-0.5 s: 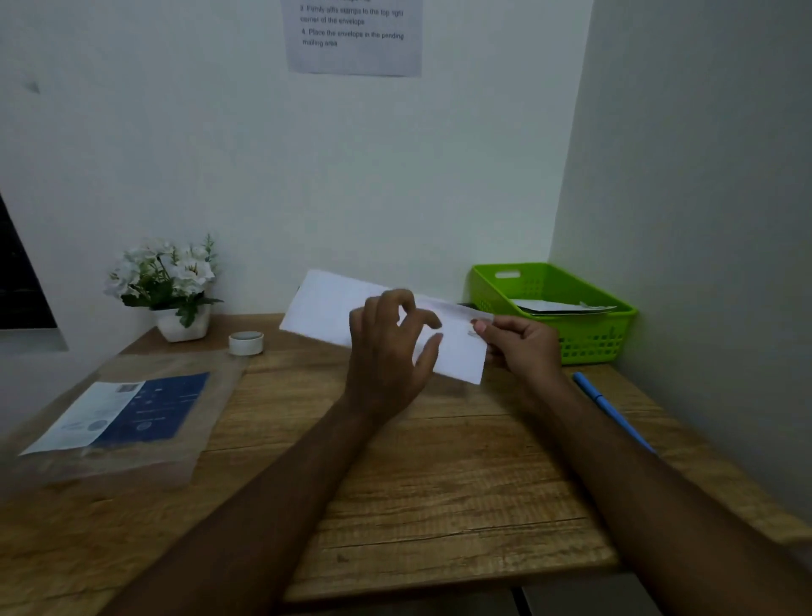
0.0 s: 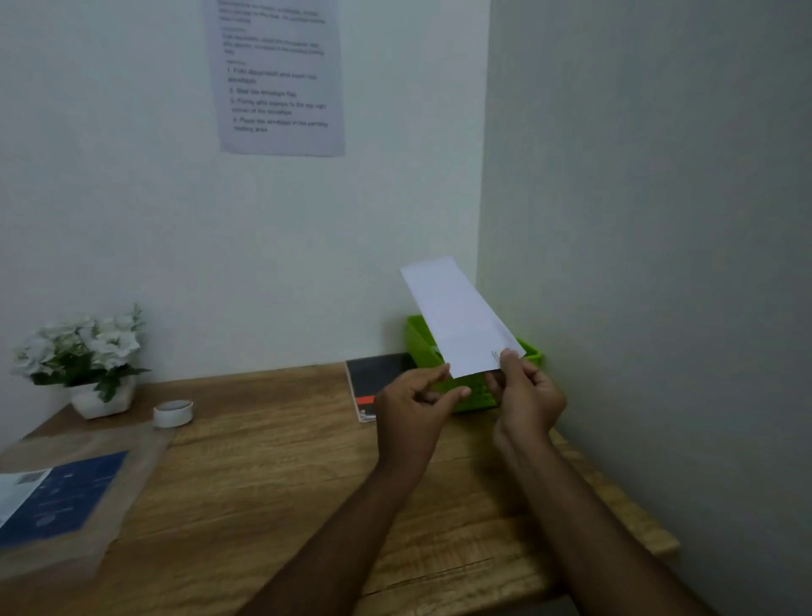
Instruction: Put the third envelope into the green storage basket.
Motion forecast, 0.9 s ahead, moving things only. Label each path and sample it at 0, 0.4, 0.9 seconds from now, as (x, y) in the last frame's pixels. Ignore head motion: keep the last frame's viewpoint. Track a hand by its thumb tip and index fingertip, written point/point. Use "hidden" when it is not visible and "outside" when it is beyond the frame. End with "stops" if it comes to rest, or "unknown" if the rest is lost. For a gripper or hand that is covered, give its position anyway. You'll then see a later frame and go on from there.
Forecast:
white envelope: (462, 318) (477, 348) (477, 348)
left hand: (468, 389)/(450, 361) (464, 361)/(462, 351) (464, 365)/(464, 357)
right hand: (506, 354)/(506, 359) (512, 348)/(515, 352) (511, 340)/(527, 355)

